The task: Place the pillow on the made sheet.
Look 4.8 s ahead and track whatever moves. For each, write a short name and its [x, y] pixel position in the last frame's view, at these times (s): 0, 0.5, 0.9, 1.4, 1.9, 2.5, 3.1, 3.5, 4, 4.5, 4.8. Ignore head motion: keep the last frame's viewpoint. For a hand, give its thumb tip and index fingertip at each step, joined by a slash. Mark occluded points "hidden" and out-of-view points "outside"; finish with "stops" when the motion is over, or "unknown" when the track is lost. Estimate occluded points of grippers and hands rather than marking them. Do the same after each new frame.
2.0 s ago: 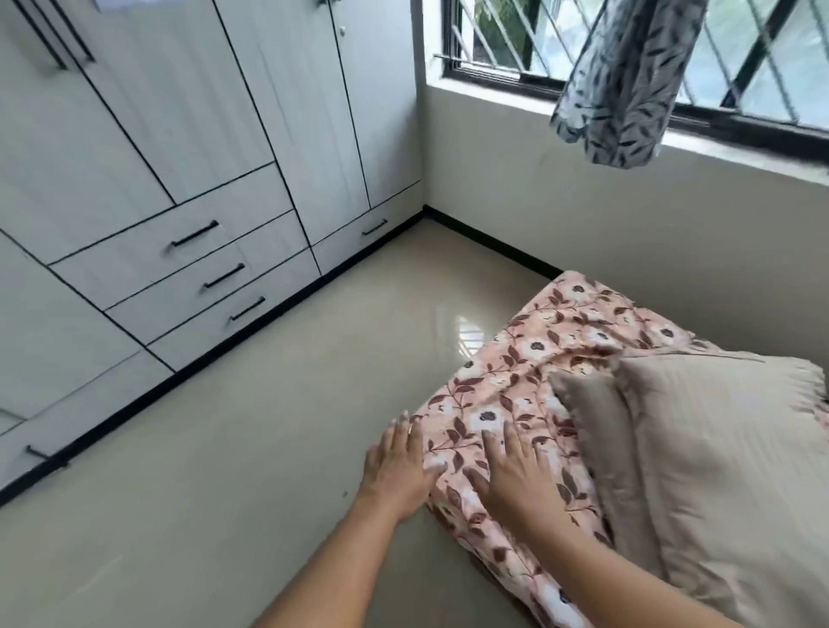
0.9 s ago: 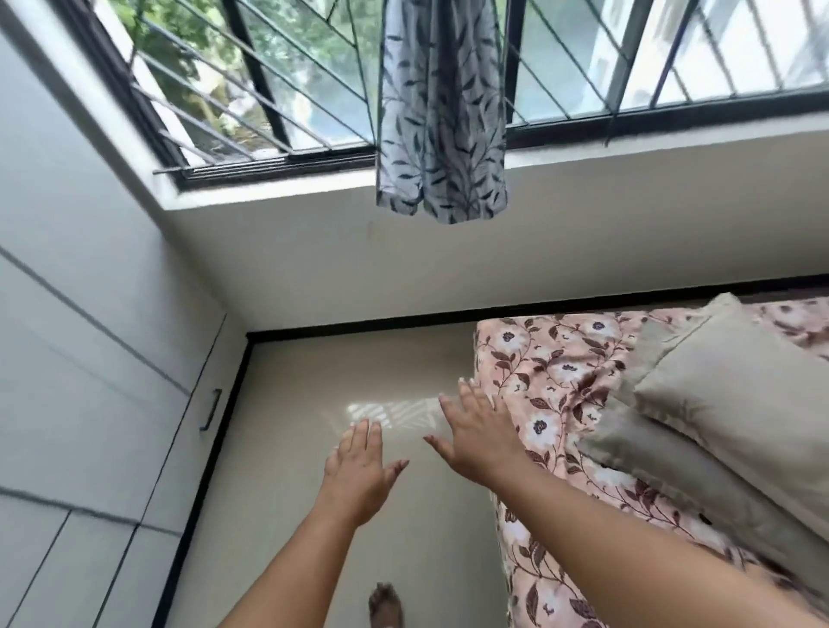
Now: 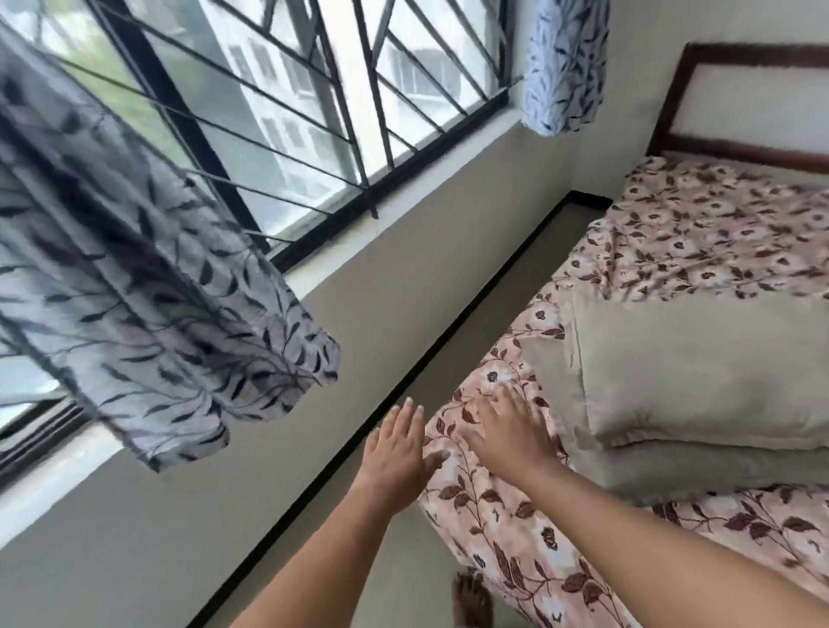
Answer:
pink floral bedsheet: [674, 272] [674, 272] [674, 272] [674, 272] [674, 272] [674, 272] [674, 272] [674, 272] [713, 177] [711, 167] [712, 175]
left hand: [444, 444]/[418, 401] [488, 317]/[479, 288] [501, 261]/[509, 239] [519, 214]/[534, 188] [550, 183]/[561, 159] [613, 131]/[620, 118] [666, 117]/[666, 110] [650, 148]/[644, 150] [653, 165]/[648, 166] [642, 161]/[639, 160] [664, 163]/[658, 162]
right hand: [461, 421]/[480, 387] [505, 316]/[531, 302] [516, 265]/[551, 257] [521, 208]/[560, 193] [546, 181]/[582, 167] [622, 118]/[654, 111] [672, 111]/[699, 107] [670, 129]/[687, 131] [653, 174]/[665, 174] [651, 173]/[658, 169] [653, 170]/[668, 165]

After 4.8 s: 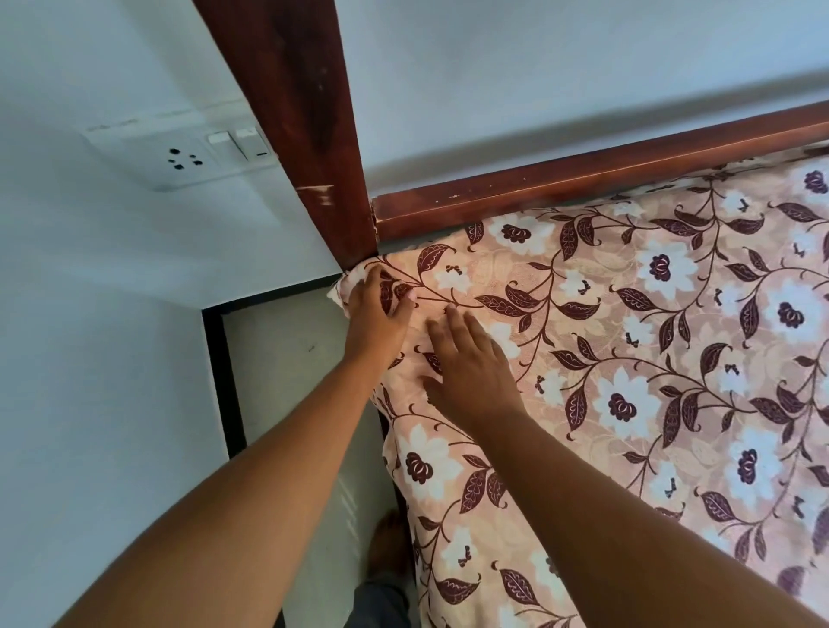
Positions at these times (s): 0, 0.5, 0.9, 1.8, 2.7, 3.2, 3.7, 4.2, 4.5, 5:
pink floral bedsheet: [635, 401] [641, 393] [633, 392] [617, 381] [637, 401] [613, 504] stops
left hand: [412, 290]/[380, 266] [390, 273]/[374, 269] [362, 276]/[400, 281] [381, 286]/[408, 297] [380, 350]/[416, 349] [578, 536]/[597, 489] outside/[572, 618] outside outside outside
right hand: [419, 368]/[434, 310] [418, 364]/[426, 297] [414, 383]/[435, 318] [397, 383]/[389, 309] [404, 391]/[426, 336] [592, 590]/[651, 572] outside outside outside outside

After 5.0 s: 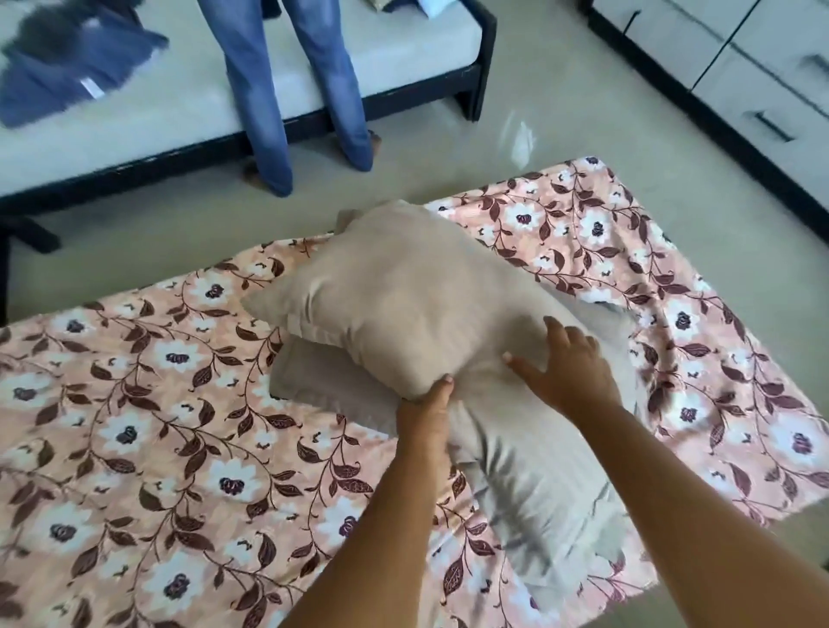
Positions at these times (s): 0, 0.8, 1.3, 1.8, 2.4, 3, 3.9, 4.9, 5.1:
light beige pillow: [466, 356] [77, 565] outside outside outside stops
darker taupe pillow: [343, 382] [343, 382] [343, 382] [343, 382] [343, 382] [471, 351] [128, 447] outside outside
left hand: [454, 376]/[442, 382] outside outside outside [273, 471]/[270, 476] [398, 422]/[400, 440] outside outside outside
right hand: [506, 355]/[550, 320] [35, 534]/[54, 515] outside outside [363, 417]/[367, 429] [478, 379]/[468, 408] [25, 470]/[55, 441] outside/[21, 618] outside/[95, 600]

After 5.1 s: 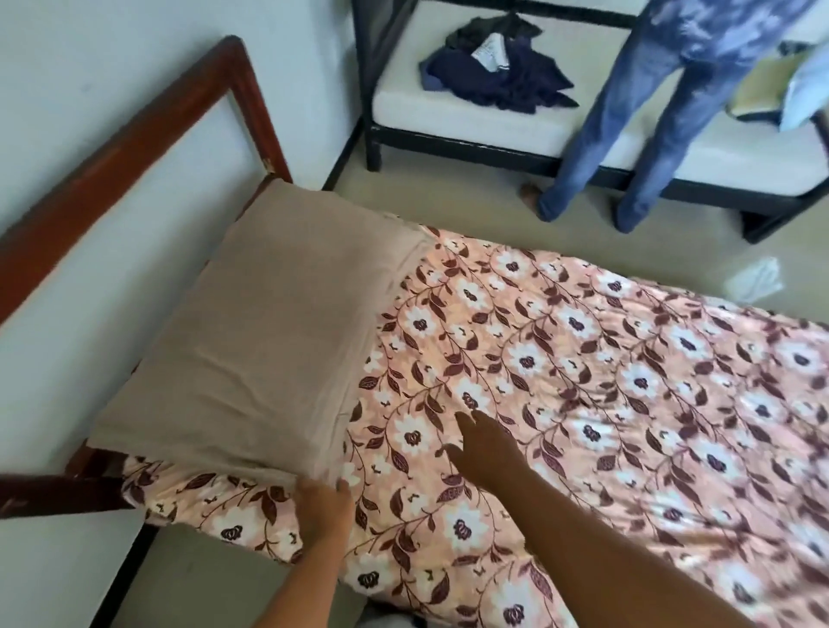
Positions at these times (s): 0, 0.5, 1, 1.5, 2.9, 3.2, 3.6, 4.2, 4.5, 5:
darker taupe pillow: [266, 337] [401, 292] [401, 292] [401, 292] [401, 292] [401, 292] [401, 292] [401, 292] [401, 292] hidden
left hand: [344, 485]/[311, 483] [625, 547]/[579, 486] [777, 613]/[732, 530] outside/[794, 560] outside outside outside outside outside outside
right hand: [446, 444]/[459, 415] [684, 580]/[689, 524] outside outside outside outside outside outside outside outside

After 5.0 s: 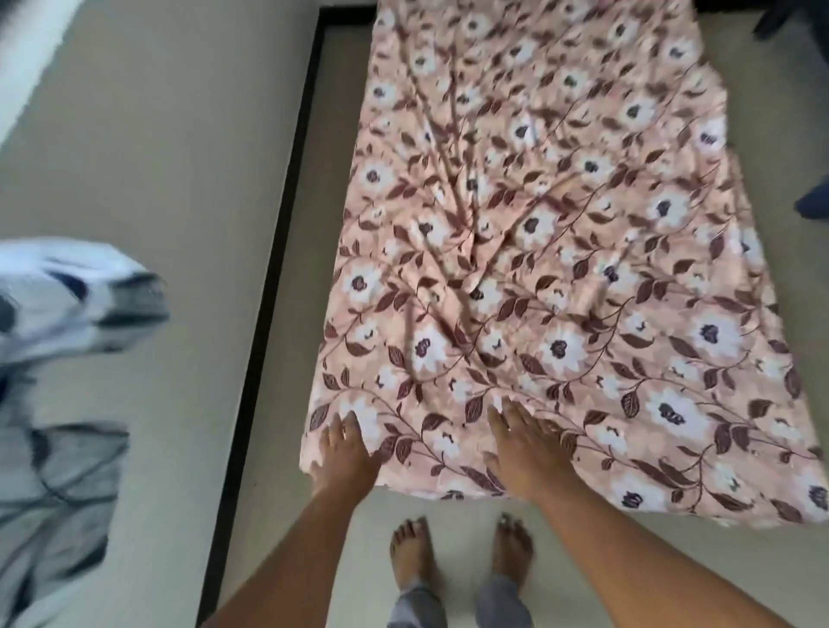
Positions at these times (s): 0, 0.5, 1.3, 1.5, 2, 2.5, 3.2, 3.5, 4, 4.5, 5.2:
pink floral bedsheet: [544, 220] [544, 220] [506, 248] [511, 245] [521, 249] [557, 245] [595, 247] [572, 244] [539, 245] [522, 225] [522, 225]
left hand: [384, 444]/[348, 410] [353, 422]/[320, 401] [292, 479]/[294, 491] [330, 442]/[317, 428] [382, 458]/[344, 422] [602, 469]/[563, 429] [718, 512]/[711, 461] [708, 525]/[710, 493] [686, 502]/[684, 501] [671, 470]/[638, 426] [672, 482]/[640, 434]
right hand: [481, 446]/[491, 396] [443, 459]/[466, 418] [473, 502]/[458, 488] [460, 463]/[470, 452] [483, 477]/[486, 456] [677, 492]/[690, 463] [819, 500]/outside outside [827, 470]/[818, 468] [718, 451]/[717, 405] [719, 471]/[724, 423]

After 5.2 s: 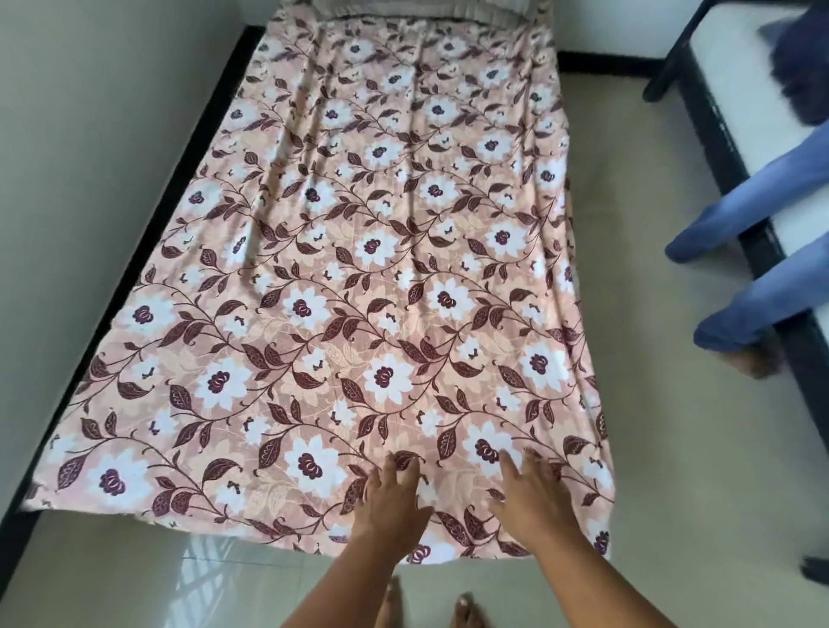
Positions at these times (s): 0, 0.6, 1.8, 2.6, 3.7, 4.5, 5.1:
pink floral bedsheet: [376, 233] [376, 233] [391, 246] [395, 226] [395, 226] [395, 226] [363, 220]
left hand: [432, 507]/[416, 453] [588, 380]/[559, 352] [594, 390]/[582, 392] [590, 464]/[538, 418] [175, 436]/[132, 435] [110, 352]/[95, 361] [94, 327]/[92, 337]
right hand: [484, 496]/[505, 444] [601, 334]/[609, 349] [576, 304]/[582, 314] [573, 396]/[553, 350] [280, 408]/[298, 351] [216, 362]/[239, 321] [225, 376]/[213, 322]

